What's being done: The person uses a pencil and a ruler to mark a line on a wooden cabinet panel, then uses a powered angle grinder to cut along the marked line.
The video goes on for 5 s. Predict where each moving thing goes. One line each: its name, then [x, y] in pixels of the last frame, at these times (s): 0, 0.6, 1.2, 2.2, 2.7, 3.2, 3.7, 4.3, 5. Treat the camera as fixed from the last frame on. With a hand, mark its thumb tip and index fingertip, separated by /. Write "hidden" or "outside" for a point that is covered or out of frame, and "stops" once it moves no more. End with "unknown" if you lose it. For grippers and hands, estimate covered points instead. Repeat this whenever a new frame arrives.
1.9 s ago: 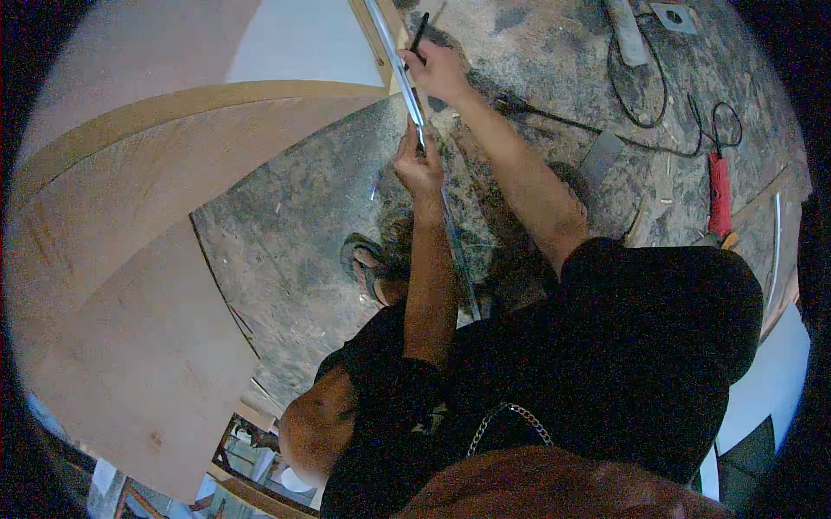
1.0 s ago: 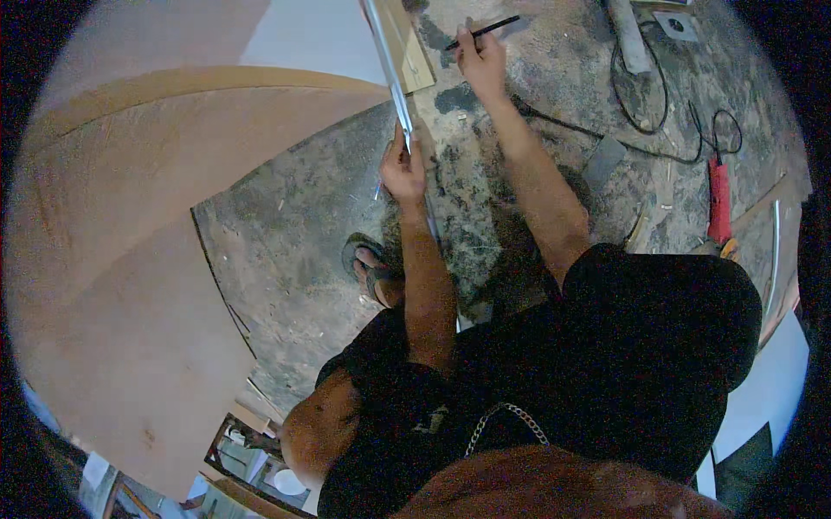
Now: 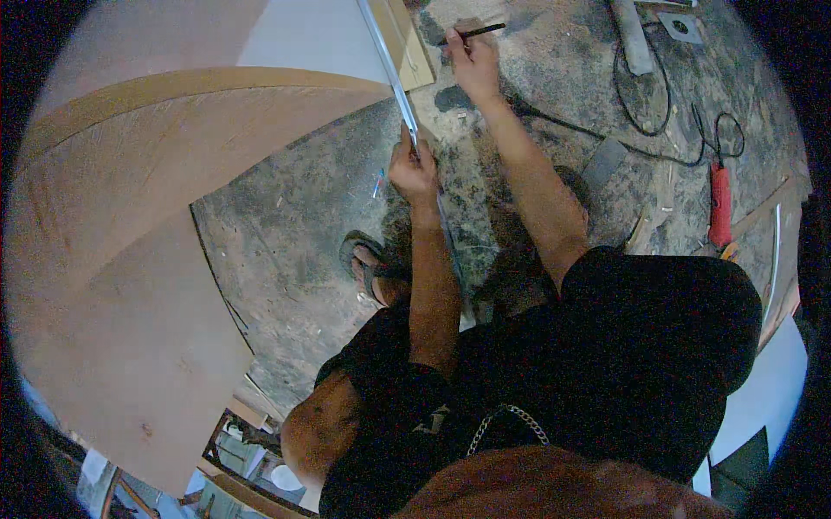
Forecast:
long silver metal rail (straightedge): [403, 100] [397, 101] [404, 98] [401, 102] [400, 104] [411, 99] [424, 104] [406, 89] [429, 95]
black marking pen: [471, 32] [459, 34] [463, 36] [433, 52] [426, 62] [437, 65] [427, 32] [418, 56] [433, 24]
left hand: [422, 139]/[404, 123] [417, 136]/[399, 123] [422, 136]/[404, 123] [423, 144]/[406, 129] [424, 152]/[409, 140] [429, 132]/[412, 117] [438, 122]/[431, 109] [402, 87]/[418, 94] [438, 121]/[439, 120]
right hand: [447, 34]/[449, 42] [433, 38]/[436, 43] [437, 39]/[440, 43] [410, 57]/[412, 62] [404, 68]/[407, 64] [415, 65]/[416, 53] [396, 35]/[408, 25] [393, 61]/[409, 49] [406, 24]/[419, 8]

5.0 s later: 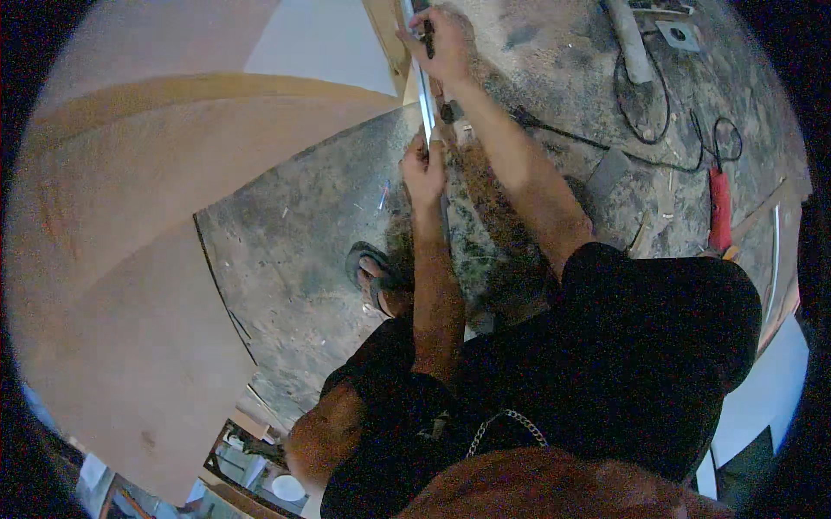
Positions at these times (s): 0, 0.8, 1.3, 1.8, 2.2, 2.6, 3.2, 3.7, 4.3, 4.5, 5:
long silver metal rail (straightedge): [426, 109] [402, 111] [396, 114] stops
black marking pen: [428, 38] [407, 71] [403, 81] [412, 79] [410, 80] stops
left hand: [435, 134]/[436, 133] [421, 147]/[425, 156] [411, 142]/[397, 137] [413, 133]/[398, 133] [413, 135]/[399, 130] [414, 138]/[399, 133] [418, 141]/[401, 138] stops
right hand: [402, 38]/[414, 22] [395, 73]/[398, 61] [395, 92]/[394, 75] [397, 92]/[402, 69] stops

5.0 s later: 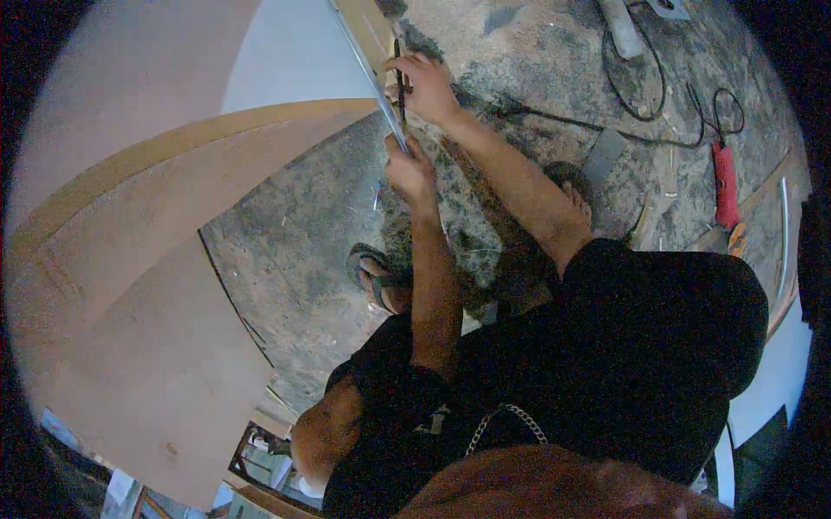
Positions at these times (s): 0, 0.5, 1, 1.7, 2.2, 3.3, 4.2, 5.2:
black marking pen: [399, 80] [400, 82] [401, 82] [401, 83] [401, 82] [401, 83] [403, 80] [404, 54]
right hand: [385, 94]/[387, 66] [386, 96]/[386, 69] [389, 95]/[388, 68] [387, 95]/[386, 70] [386, 99]/[387, 69] [389, 101]/[388, 70] [388, 98]/[389, 69] [379, 77]/[391, 69]

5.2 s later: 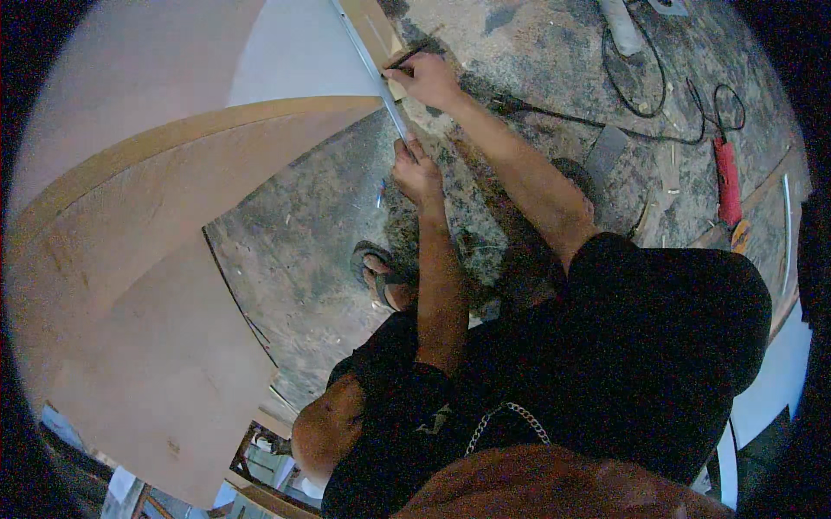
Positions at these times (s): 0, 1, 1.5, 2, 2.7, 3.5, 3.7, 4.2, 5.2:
long silver metal rail (straightedge): [392, 108] [401, 104] [395, 107] [398, 107] [397, 108] [460, 85] [461, 84] [461, 85] [425, 102]
black marking pen: [410, 52] [422, 56] [415, 56] [419, 57] [414, 68] [529, 1] [528, 3] [492, 3] [430, 50]
left hand: [412, 133]/[413, 141] [414, 133]/[414, 141] [413, 135]/[411, 139] [415, 134]/[412, 139] [410, 137]/[410, 143] [471, 108]/[466, 115] [474, 107]/[468, 112] [470, 108]/[473, 117] [441, 130]/[461, 138]
right hand: [385, 74]/[397, 67] [392, 81]/[410, 76] [396, 83]/[403, 76] [400, 87]/[405, 79] [400, 100]/[404, 88] outside outside [464, 5]/[457, 9] [402, 53]/[400, 46]

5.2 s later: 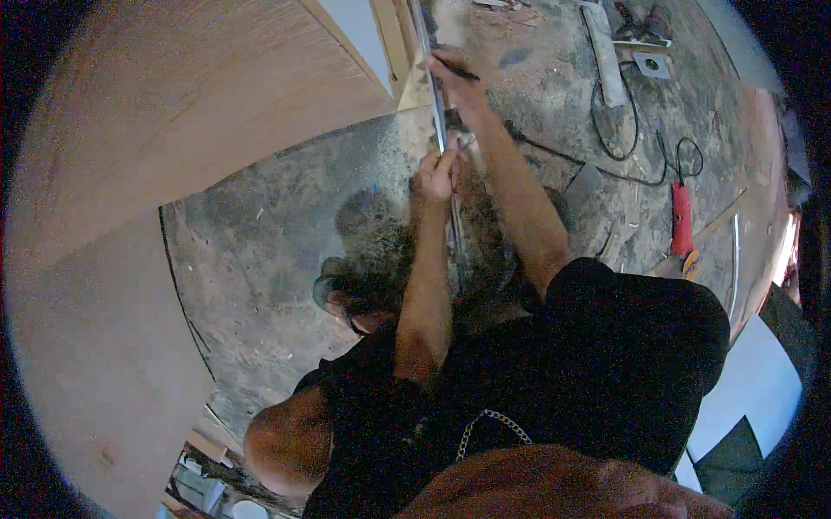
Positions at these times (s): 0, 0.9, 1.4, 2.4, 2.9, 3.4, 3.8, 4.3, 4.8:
long silver metal rail (straightedge): [436, 114] [408, 125] stops
black marking pen: [453, 67] [431, 90] [421, 92] [426, 98] [427, 98] [421, 97] stops
left hand: [445, 144]/[460, 154] [411, 155]/[428, 164] [418, 153]/[420, 157] [419, 155]/[419, 161] [424, 157]/[428, 163] [418, 156]/[420, 158] stops
right hand: [428, 64]/[426, 57] [407, 87]/[415, 75] [402, 90]/[410, 75] [407, 90]/[411, 79] [410, 91]/[413, 79] [404, 89]/[406, 78] stops

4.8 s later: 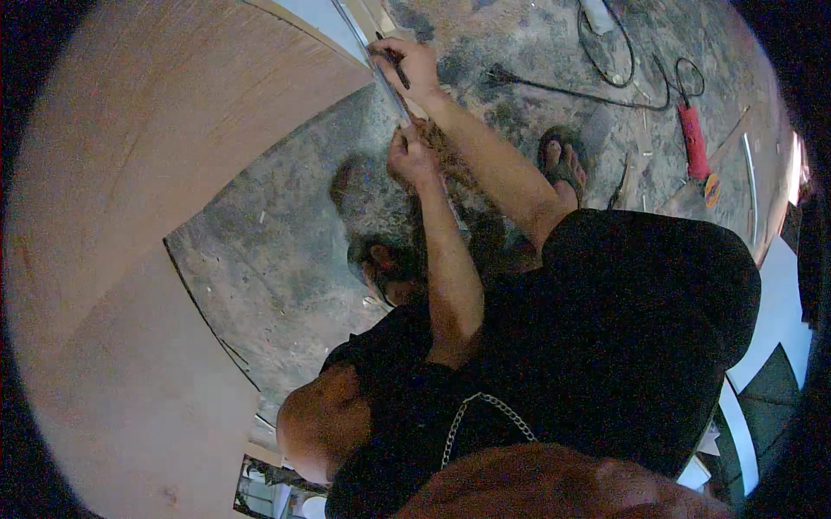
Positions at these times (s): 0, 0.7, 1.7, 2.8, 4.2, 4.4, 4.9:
black marking pen: [393, 61] [397, 64] [393, 60] [392, 15] [361, 41] [357, 41] [355, 35]
right hand: [371, 57]/[372, 47] [379, 57]/[379, 48] [376, 55]/[374, 45] [373, 32]/[378, 38] [368, 64]/[371, 56] [363, 62]/[370, 56] [350, 54]/[357, 47]

